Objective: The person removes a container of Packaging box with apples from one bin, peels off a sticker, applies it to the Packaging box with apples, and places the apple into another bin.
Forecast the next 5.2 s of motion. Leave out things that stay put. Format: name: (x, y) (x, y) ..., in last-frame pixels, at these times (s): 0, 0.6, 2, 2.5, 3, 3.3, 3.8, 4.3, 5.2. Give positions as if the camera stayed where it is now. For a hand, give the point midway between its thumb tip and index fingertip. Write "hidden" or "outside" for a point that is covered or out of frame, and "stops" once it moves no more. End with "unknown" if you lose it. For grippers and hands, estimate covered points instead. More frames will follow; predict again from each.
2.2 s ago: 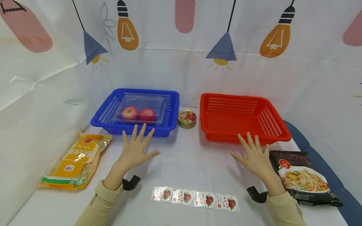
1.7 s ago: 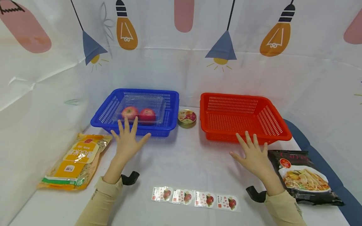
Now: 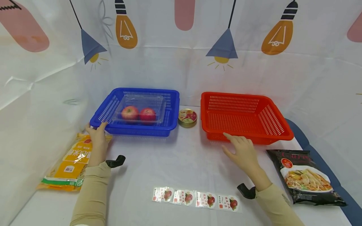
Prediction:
right hand: (225, 141) (198, 135) (152, 110) (157, 108) (156, 113) (156, 114) (157, 112) (154, 112) (155, 105)

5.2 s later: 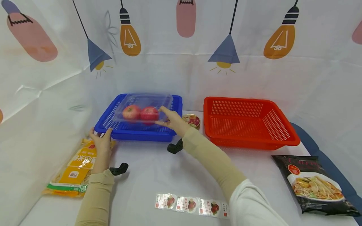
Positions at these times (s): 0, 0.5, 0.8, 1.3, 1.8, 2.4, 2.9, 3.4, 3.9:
clear plastic box with two apples: (144, 109) (153, 111) (162, 114) (177, 121) (187, 136) (196, 156) (198, 163) (198, 164) (195, 165)
left hand: (98, 128) (98, 128) (98, 128) (98, 128) (98, 128) (98, 128) (97, 128) (97, 132) (150, 154)
right hand: (158, 110) (176, 113) (185, 127) (209, 127) (222, 146) (232, 166) (233, 173) (234, 176) (230, 176)

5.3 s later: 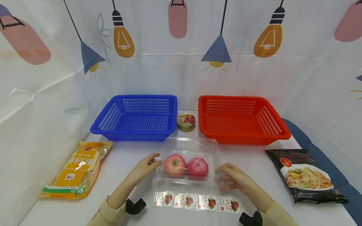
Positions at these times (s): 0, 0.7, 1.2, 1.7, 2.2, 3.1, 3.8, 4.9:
left hand: (160, 160) (156, 190) (164, 201) (165, 202) (163, 203) (160, 202) (156, 202) (152, 204)
right hand: (220, 172) (226, 164) (181, 225) (179, 224) (177, 216) stops

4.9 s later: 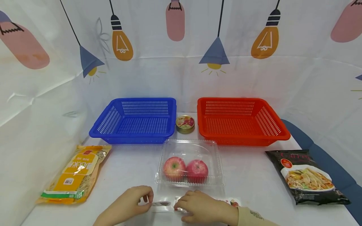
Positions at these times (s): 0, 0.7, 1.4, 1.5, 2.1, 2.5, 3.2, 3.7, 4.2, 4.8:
white fruit label sticker: (161, 203) (179, 158) (191, 149) (191, 149) (190, 156) (190, 157) stops
left hand: (151, 208) (172, 166) (185, 158) (186, 158) (186, 163) (186, 162) (187, 157) (181, 152) (158, 161) (164, 170)
right hand: (178, 219) (181, 199) (196, 155) (196, 157) (196, 163) (196, 164) (193, 158) (200, 153) (221, 164) (218, 170)

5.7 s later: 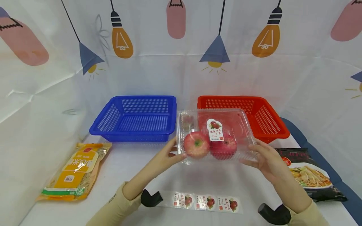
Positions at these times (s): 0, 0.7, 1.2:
clear plastic box with two apples: (215, 136) (229, 119) (233, 111)
white fruit label sticker: (215, 130) (227, 111) (232, 103)
left hand: (185, 145) (203, 124) (200, 118)
right hand: (251, 141) (265, 119) (266, 112)

